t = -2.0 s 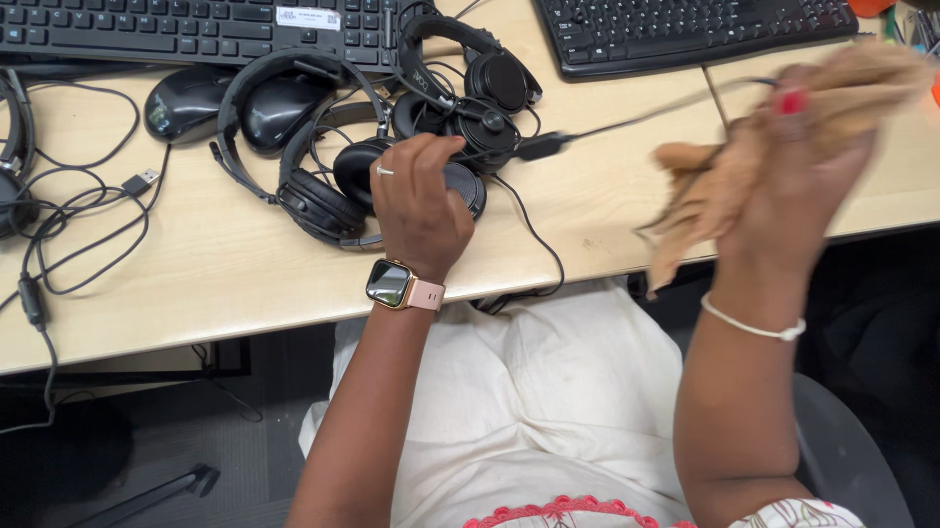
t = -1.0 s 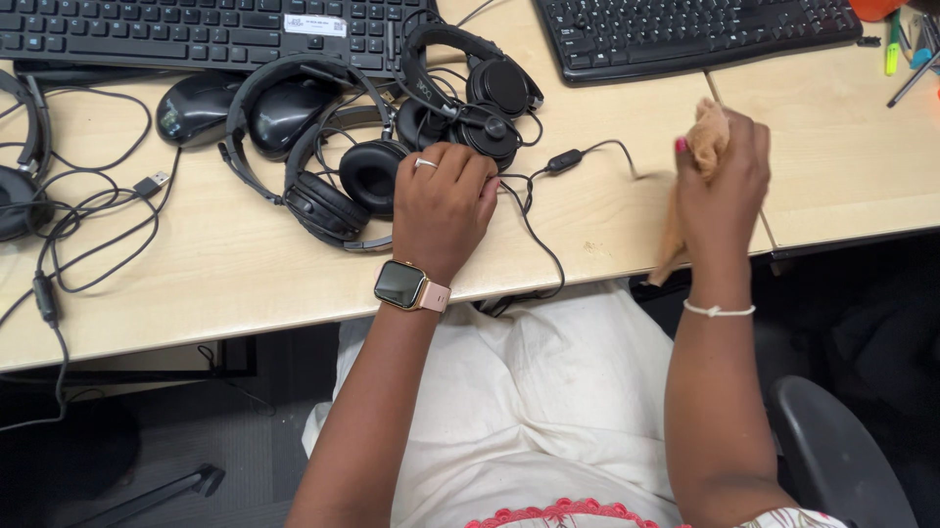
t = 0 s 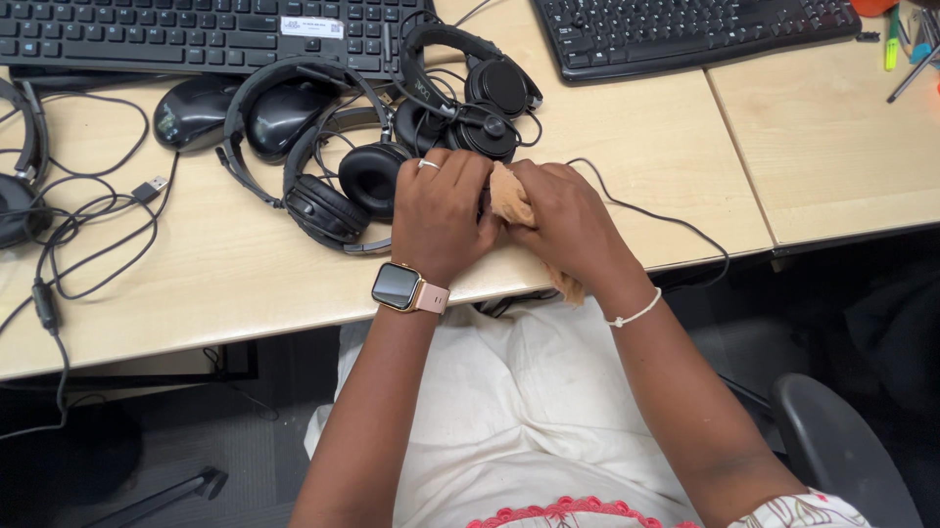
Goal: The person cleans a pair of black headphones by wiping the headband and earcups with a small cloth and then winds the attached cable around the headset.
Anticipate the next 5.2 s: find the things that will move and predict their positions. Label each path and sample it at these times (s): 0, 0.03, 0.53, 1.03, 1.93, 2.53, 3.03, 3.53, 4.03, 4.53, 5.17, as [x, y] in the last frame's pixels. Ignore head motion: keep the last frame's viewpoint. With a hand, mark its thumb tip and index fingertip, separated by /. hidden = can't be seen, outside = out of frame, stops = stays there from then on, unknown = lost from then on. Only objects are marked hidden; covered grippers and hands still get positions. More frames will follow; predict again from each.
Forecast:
tan cleaning cloth: [514, 202] [515, 202] [562, 192] [650, 168] [528, 204] [698, 90] [717, 115] [507, 210] [437, 224] [530, 171] [539, 193]
black headset with red-bordered label: [311, 153] [311, 153] [311, 153] [311, 153] [311, 153] [364, 122] [347, 126] [200, 179] [216, 178] [358, 167] [383, 165]
black headset with microphone: [467, 91] [467, 91] [467, 91] [467, 91] [467, 91] [467, 91] [467, 91] [467, 91] [438, 108] [460, 114] [460, 115]
left hand: [490, 202]/[490, 170] [491, 203]/[491, 170] [485, 187]/[472, 193] [475, 182]/[465, 188] [471, 181]/[471, 166] [445, 199]/[395, 142] [381, 174]/[374, 132] [171, 193]/[118, 172] [205, 232]/[202, 195] [323, 192]/[284, 184] [359, 166]/[304, 135]
right hand: [513, 226]/[510, 177] [513, 226]/[511, 179] [546, 212]/[545, 164] [639, 182]/[647, 142] [509, 207]/[503, 160] [650, 88]/[672, 50] [662, 111]/[686, 83] [466, 208]/[499, 102] [405, 240]/[418, 126] [505, 134]/[538, 77] [512, 143]/[519, 118]

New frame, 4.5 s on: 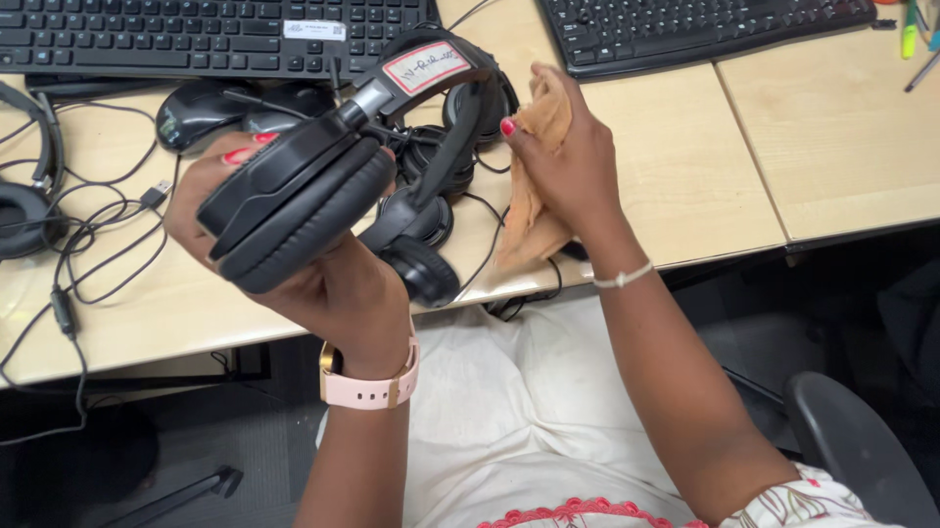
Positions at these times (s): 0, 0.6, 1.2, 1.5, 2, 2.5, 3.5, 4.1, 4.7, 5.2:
tan cleaning cloth: [535, 169] [544, 191] [712, 129] [690, 119] [599, 178] [610, 170] [538, 228] [578, 220] [623, 175] [601, 211]
black headset with red-bordered label: [360, 169] [383, 166] [352, 143] [379, 152] [515, 184] [537, 218] [498, 227] [509, 218] [551, 203] [534, 217]
black headset with microphone: [458, 114] [439, 115] stops
left hand: [323, 195]/[285, 187] [357, 169]/[302, 139] [293, 158]/[295, 122] [329, 162]/[333, 125] [526, 208]/[515, 165] [522, 236]/[518, 184] [529, 211]/[473, 172] [506, 196]/[479, 175] [508, 237]/[450, 130] [554, 227]/[534, 186]
right hand: [509, 132]/[541, 73] [516, 140]/[523, 115] [770, 55]/[726, 74] [694, 70]/[726, 39] [588, 198]/[541, 133] [602, 185]/[585, 131] [516, 268]/[525, 200] [546, 233]/[568, 177] [585, 176]/[615, 131] [552, 222]/[584, 165]

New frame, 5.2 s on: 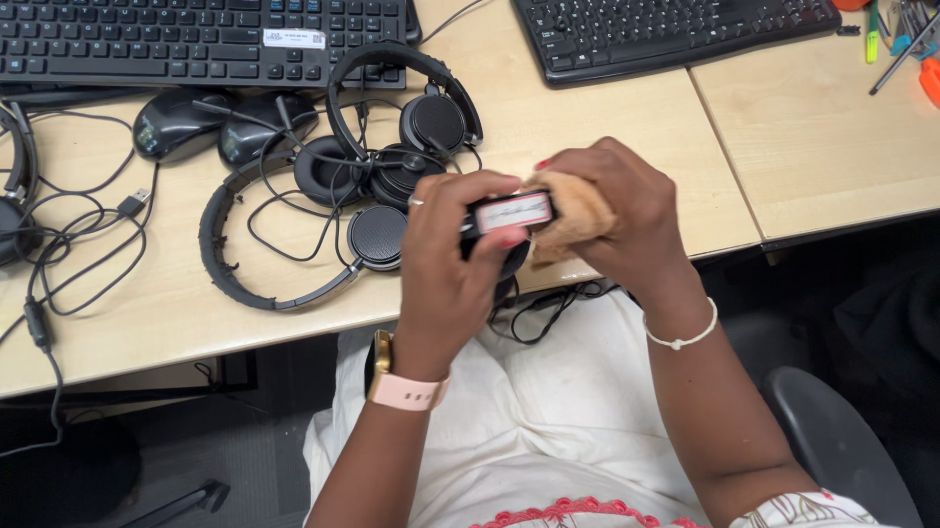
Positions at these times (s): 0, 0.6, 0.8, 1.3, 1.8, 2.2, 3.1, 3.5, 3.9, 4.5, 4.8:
tan cleaning cloth: [573, 213] [572, 208] [580, 200] [601, 194] [604, 215] [604, 219] [618, 173] [590, 197] [567, 227] [669, 156] [608, 242]
black headset with red-bordered label: [507, 220] [508, 220] [503, 215] [511, 187] [528, 214] [546, 214] [557, 212] [546, 222] [531, 227] [533, 192] [536, 183]
left hand: [524, 230]/[505, 191] [539, 220]/[512, 184] [513, 215]/[485, 193] [514, 218]/[462, 184] [552, 222]/[492, 207] [522, 220]/[529, 208] [512, 222]/[524, 218] [517, 229]/[525, 220] [513, 224]/[522, 218] [381, 215]/[430, 206] [428, 210]/[472, 198]
right hand: [526, 225]/[554, 169] [541, 209]/[550, 160] [534, 207]/[559, 155] [581, 185]/[579, 145] [568, 248]/[558, 160] [598, 247]/[557, 156] [657, 161]/[585, 142] [604, 198]/[563, 162] [557, 238]/[533, 184] [769, 125]/[692, 92] [678, 162]/[596, 133]

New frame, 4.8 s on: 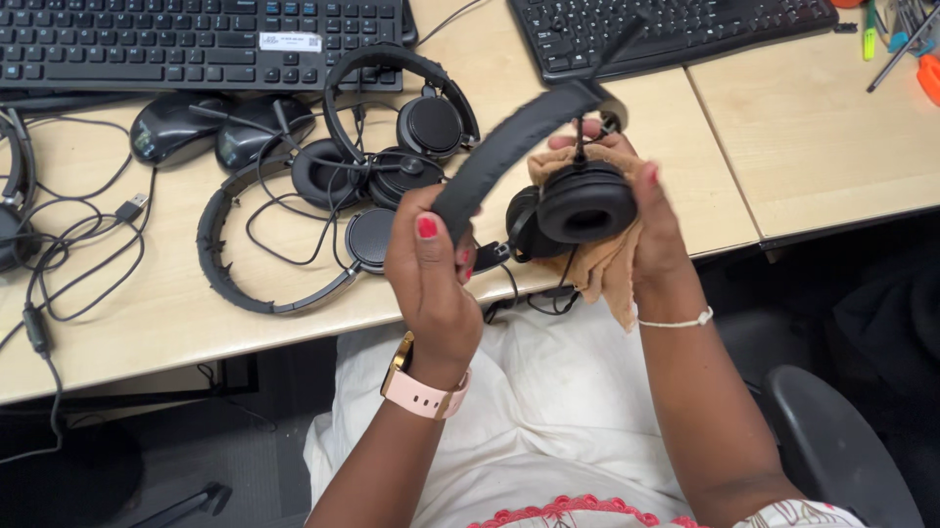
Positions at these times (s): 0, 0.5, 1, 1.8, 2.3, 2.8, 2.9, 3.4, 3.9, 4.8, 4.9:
tan cleaning cloth: [602, 242] [604, 236] [609, 229] [569, 168] [557, 192] [579, 208] [545, 218] [579, 211] [534, 214] [551, 206] [538, 207]
black headset with red-bordered label: [529, 183] [503, 177] [493, 175] [473, 174] [465, 179] [465, 183] [458, 178] [462, 213] [449, 212] [470, 244] [470, 238]
left hand: [420, 212]/[464, 199] [379, 180]/[409, 164] [542, 223]/[503, 181] [541, 235]/[531, 180] [531, 222]/[519, 176] [504, 211]/[469, 155] [488, 209]/[474, 163] [475, 203]/[516, 185] [479, 212]/[519, 210] [558, 245]/[529, 172] [534, 219]/[521, 181]
right hand: [670, 161]/[589, 133] [584, 174]/[619, 103] [571, 160]/[589, 120] [533, 246]/[533, 176] [520, 216]/[552, 172] [609, 196]/[585, 148] [543, 239]/[555, 175] [618, 175]/[594, 149] [507, 222]/[528, 171] [521, 231]/[549, 168] [524, 226]/[537, 171]

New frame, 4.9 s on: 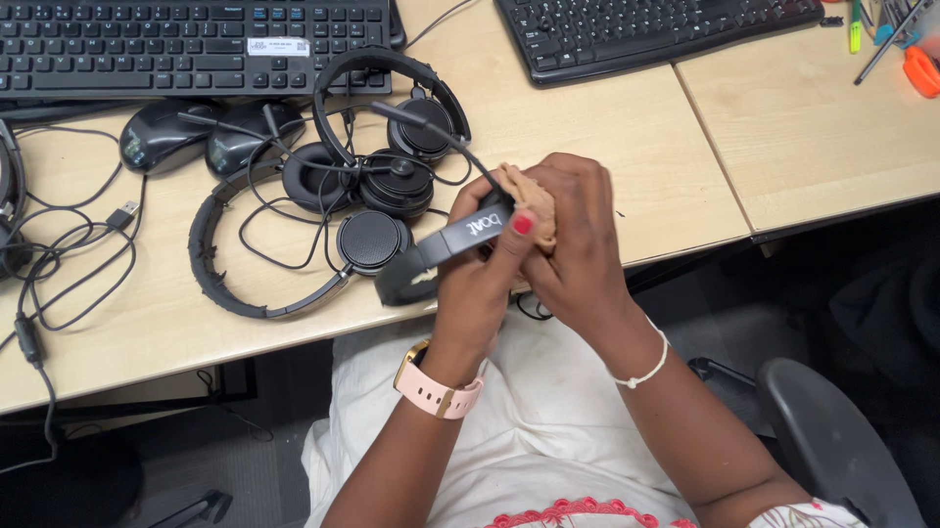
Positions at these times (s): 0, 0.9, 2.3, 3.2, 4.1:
tan cleaning cloth: [529, 205] [588, 163] [680, 229] [664, 237] [662, 236]
black headset with red-bordered label: [463, 238] [481, 236] [554, 271] [595, 287] [544, 219]
left hand: [525, 217]/[512, 180] [484, 199]/[525, 165] [597, 306]/[587, 298] [575, 383]/[581, 359] [471, 229]/[476, 211]
right hand: [516, 225]/[528, 169] [599, 160]/[579, 119] [764, 220]/[658, 155] [712, 151]/[633, 216] [719, 150]/[628, 196]

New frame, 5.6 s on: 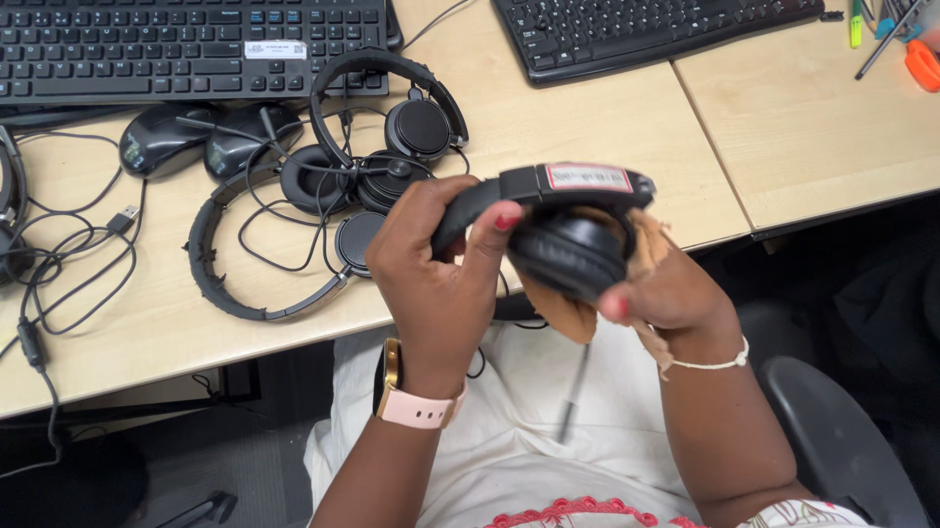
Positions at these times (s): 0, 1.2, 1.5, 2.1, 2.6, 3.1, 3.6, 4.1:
tan cleaning cloth: [609, 286] [549, 258] [616, 183] [592, 157] stops
black headset with red-bordered label: [546, 227] [474, 255] [492, 234] [451, 244] [431, 254] [467, 181] [497, 148] [473, 170]
left hand: [520, 205]/[481, 194] [517, 219]/[515, 179] [486, 217]/[498, 173] [379, 246]/[479, 214] [339, 258]/[461, 229] [307, 199]/[360, 160] [519, 274]/[447, 208] [498, 241]/[522, 227]
right hand: [624, 302]/[552, 200] [567, 340]/[514, 217] [659, 143]/[638, 106] [507, 284]/[523, 155] [470, 263]/[507, 175] [596, 158]/[578, 148] [612, 142]/[605, 123] [581, 144]/[566, 134]

